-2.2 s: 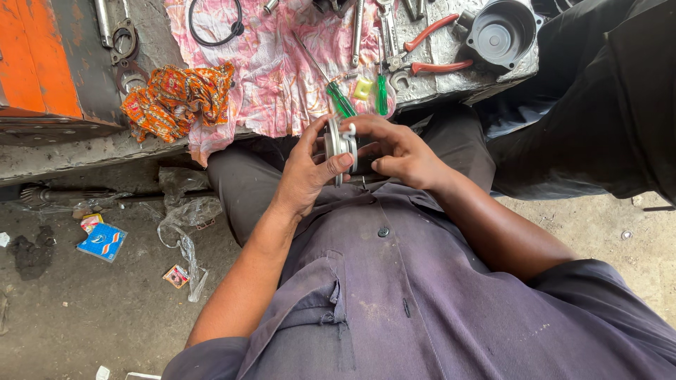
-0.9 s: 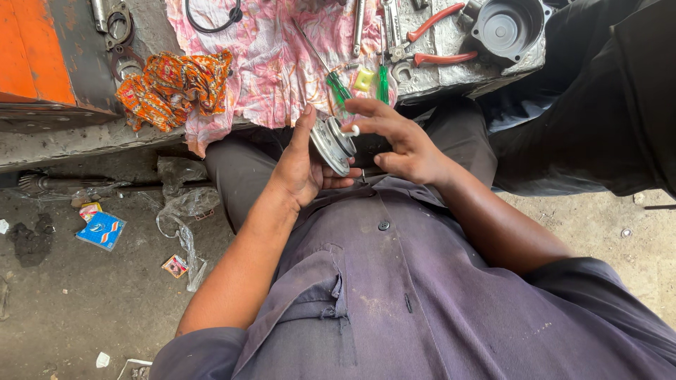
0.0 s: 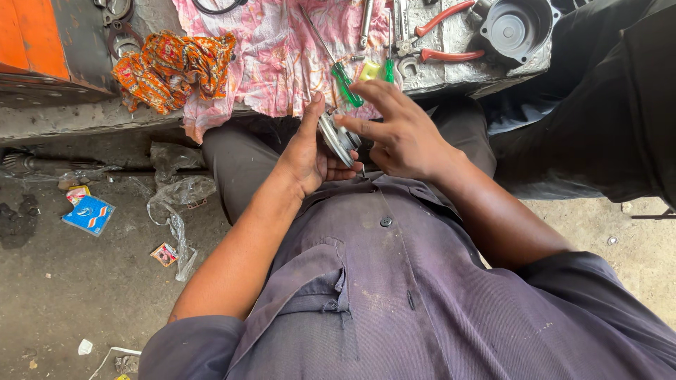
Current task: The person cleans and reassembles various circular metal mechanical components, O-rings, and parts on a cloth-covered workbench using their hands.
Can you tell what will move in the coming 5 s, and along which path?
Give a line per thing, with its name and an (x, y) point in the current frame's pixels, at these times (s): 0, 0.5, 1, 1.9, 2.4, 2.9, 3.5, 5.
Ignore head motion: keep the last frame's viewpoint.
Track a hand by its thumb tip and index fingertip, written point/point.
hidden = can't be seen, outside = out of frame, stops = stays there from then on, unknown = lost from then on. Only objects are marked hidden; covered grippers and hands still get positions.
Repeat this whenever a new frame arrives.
round silver metal piston: (338, 138) (343, 140) (356, 132) (315, 127) (313, 129) (309, 128) (310, 119) (325, 110)
left hand: (311, 99)/(350, 131) (321, 98)/(353, 131) (359, 133)/(347, 107) (274, 98)/(341, 104) (277, 100)/(344, 109) (274, 105)/(331, 102) (261, 101)/(326, 95) (283, 99)/(326, 92)
right hand: (377, 146)/(339, 121) (381, 144)/(347, 119) (386, 143)/(359, 121) (362, 146)/(350, 99) (361, 157)/(355, 103) (349, 185)/(349, 112) (341, 168)/(347, 121) (377, 118)/(359, 106)

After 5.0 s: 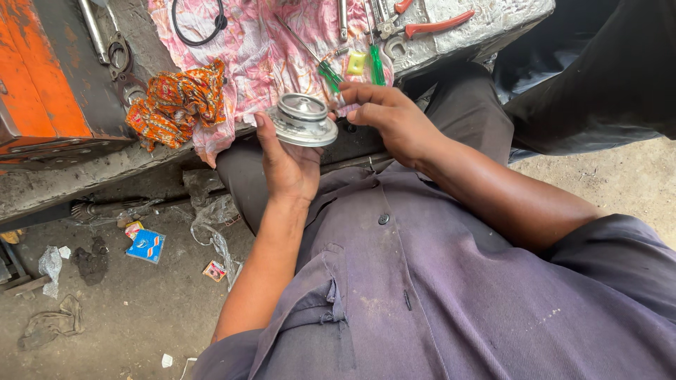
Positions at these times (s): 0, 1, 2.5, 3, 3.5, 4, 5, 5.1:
round silver metal piston: (302, 119) (320, 131) (329, 142) (314, 142) (318, 147) stops
left hand: (256, 120)/(302, 100) (307, 128)/(306, 103) (300, 111)/(336, 122) (275, 107)/(330, 124) (289, 116)/(319, 119) (294, 116)/(325, 123) (291, 119)/(333, 131) (283, 117)/(326, 123)
right hand: (354, 116)/(335, 107) (358, 115)/(338, 111) (353, 112)/(333, 107) (344, 176)/(322, 145) (350, 159)/(324, 119) (346, 165)/(315, 135) (359, 140)/(324, 117) (361, 143)/(313, 126)

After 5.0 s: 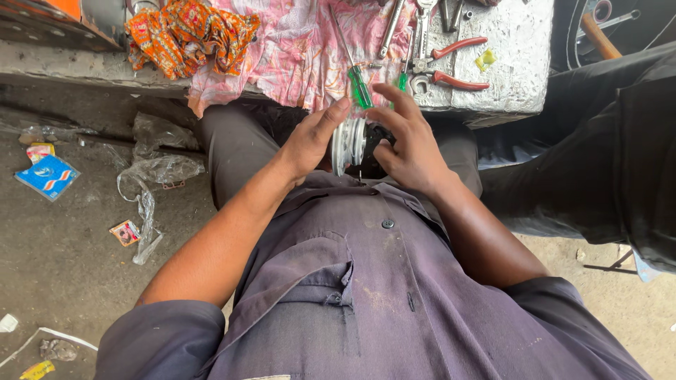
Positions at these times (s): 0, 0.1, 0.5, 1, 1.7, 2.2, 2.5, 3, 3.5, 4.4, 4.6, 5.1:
round silver metal piston: (349, 145) (344, 142) (350, 148) (371, 116) (364, 126) (333, 124) (341, 138) (327, 115) (323, 108) (325, 100) stops
left hand: (342, 101)/(360, 131) (335, 96)/(357, 121) (348, 105)/(361, 123) (383, 145)/(353, 75) (373, 154)/(349, 84) (304, 72)/(362, 115) (318, 84)/(377, 119) (292, 77)/(352, 105) (285, 78)/(345, 98) (282, 76)/(339, 79) (292, 76)/(354, 90) (286, 84)/(326, 81)
right hand: (385, 147)/(367, 114) (389, 151)/(361, 117) (387, 151)/(363, 117) (389, 164)/(358, 145) (401, 161)/(372, 119) (396, 155)/(384, 120) (389, 143)/(376, 115) (383, 158)/(370, 131) (376, 152)/(365, 109) (382, 143)/(364, 103) (393, 117)/(372, 94) (398, 116)/(371, 101)

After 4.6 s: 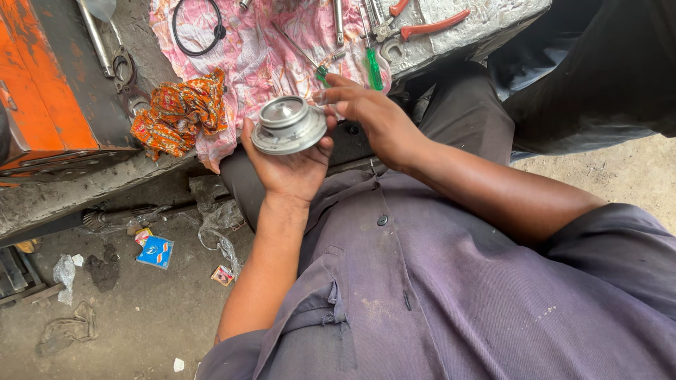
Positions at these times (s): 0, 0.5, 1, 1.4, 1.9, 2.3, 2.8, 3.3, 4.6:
round silver metal piston: (288, 126) (288, 121) (292, 118) (291, 117) (278, 111) (303, 126) (306, 135) (307, 134) (294, 136)
left hand: (242, 119)/(301, 100) (238, 130)/(279, 103) (245, 125)/(294, 100) (242, 126)/(282, 98) (287, 124)/(240, 109) (272, 128)/(288, 99) (257, 122)/(302, 104) (268, 121)/(300, 106) (253, 114)/(295, 112)
right hand: (344, 110)/(321, 94) (346, 108)/(323, 101) (340, 126)/(317, 99) (344, 110)/(321, 102) (332, 129)/(305, 110) (347, 112)/(320, 90) (335, 137)/(302, 117) (348, 111)/(338, 103) (344, 134)/(336, 124)

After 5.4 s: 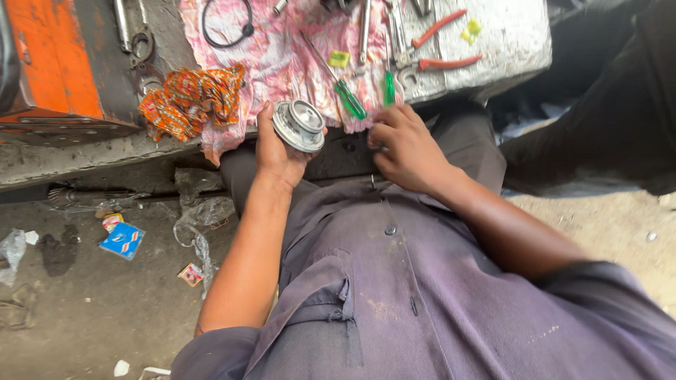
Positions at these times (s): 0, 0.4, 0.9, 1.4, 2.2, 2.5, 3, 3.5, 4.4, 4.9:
round silver metal piston: (299, 125) (282, 89) (292, 90) stops
thick black rubber O-ring: (227, 20) (227, 20) (227, 20) (227, 20) (220, 15) (232, 18) outside (238, 58) (305, 93) (303, 92)
left hand: (268, 103)/(305, 105) (255, 70)/(275, 61) (273, 58)/(282, 89) (267, 76)/(274, 97) (232, 42)/(235, 32) (240, 33)/(241, 32) outside (240, 52)/(240, 49) (286, 108)/(284, 108) (279, 103)/(278, 105)
right hand: (383, 154)/(378, 145) (409, 157)/(401, 148) (401, 149)/(386, 133) (398, 152)/(382, 136) (401, 145)/(393, 131) (400, 145)/(393, 132) (400, 144)/(394, 131) (398, 145)/(393, 131) (328, 86)/(324, 54) (330, 80)/(329, 50)

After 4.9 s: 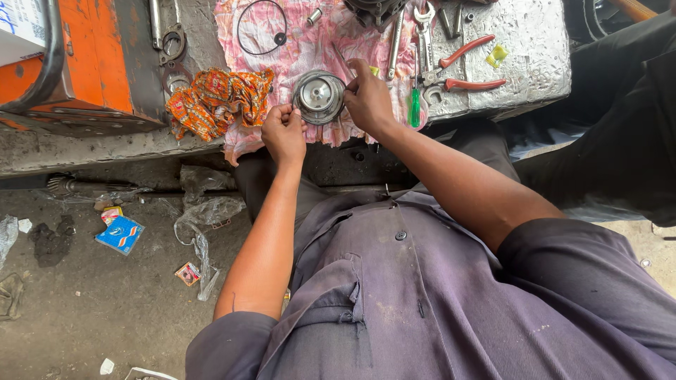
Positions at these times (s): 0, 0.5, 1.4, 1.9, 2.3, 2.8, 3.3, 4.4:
round silver metal piston: (318, 96) (318, 96) (318, 96) (311, 92) (325, 107) (340, 124) (353, 138) (363, 148)
thick black rubber O-ring: (319, 100) (319, 100) (315, 91) (311, 84) (324, 96) (340, 109) (355, 119) (364, 127)
left hand: (296, 109)/(295, 110) (297, 112)/(291, 111) (290, 103)/(286, 98) (291, 95)/(287, 94) (304, 99)/(301, 102) (309, 108)/(316, 100) (320, 113)/(328, 121) (341, 117)/(341, 131)
right hand: (349, 92)/(351, 64) (351, 91)/(350, 66) (348, 80)/(350, 61) (343, 72)/(345, 39) (349, 85)/(355, 53) (365, 105)/(372, 72) (377, 112)/(382, 84) (382, 110)/(383, 104)

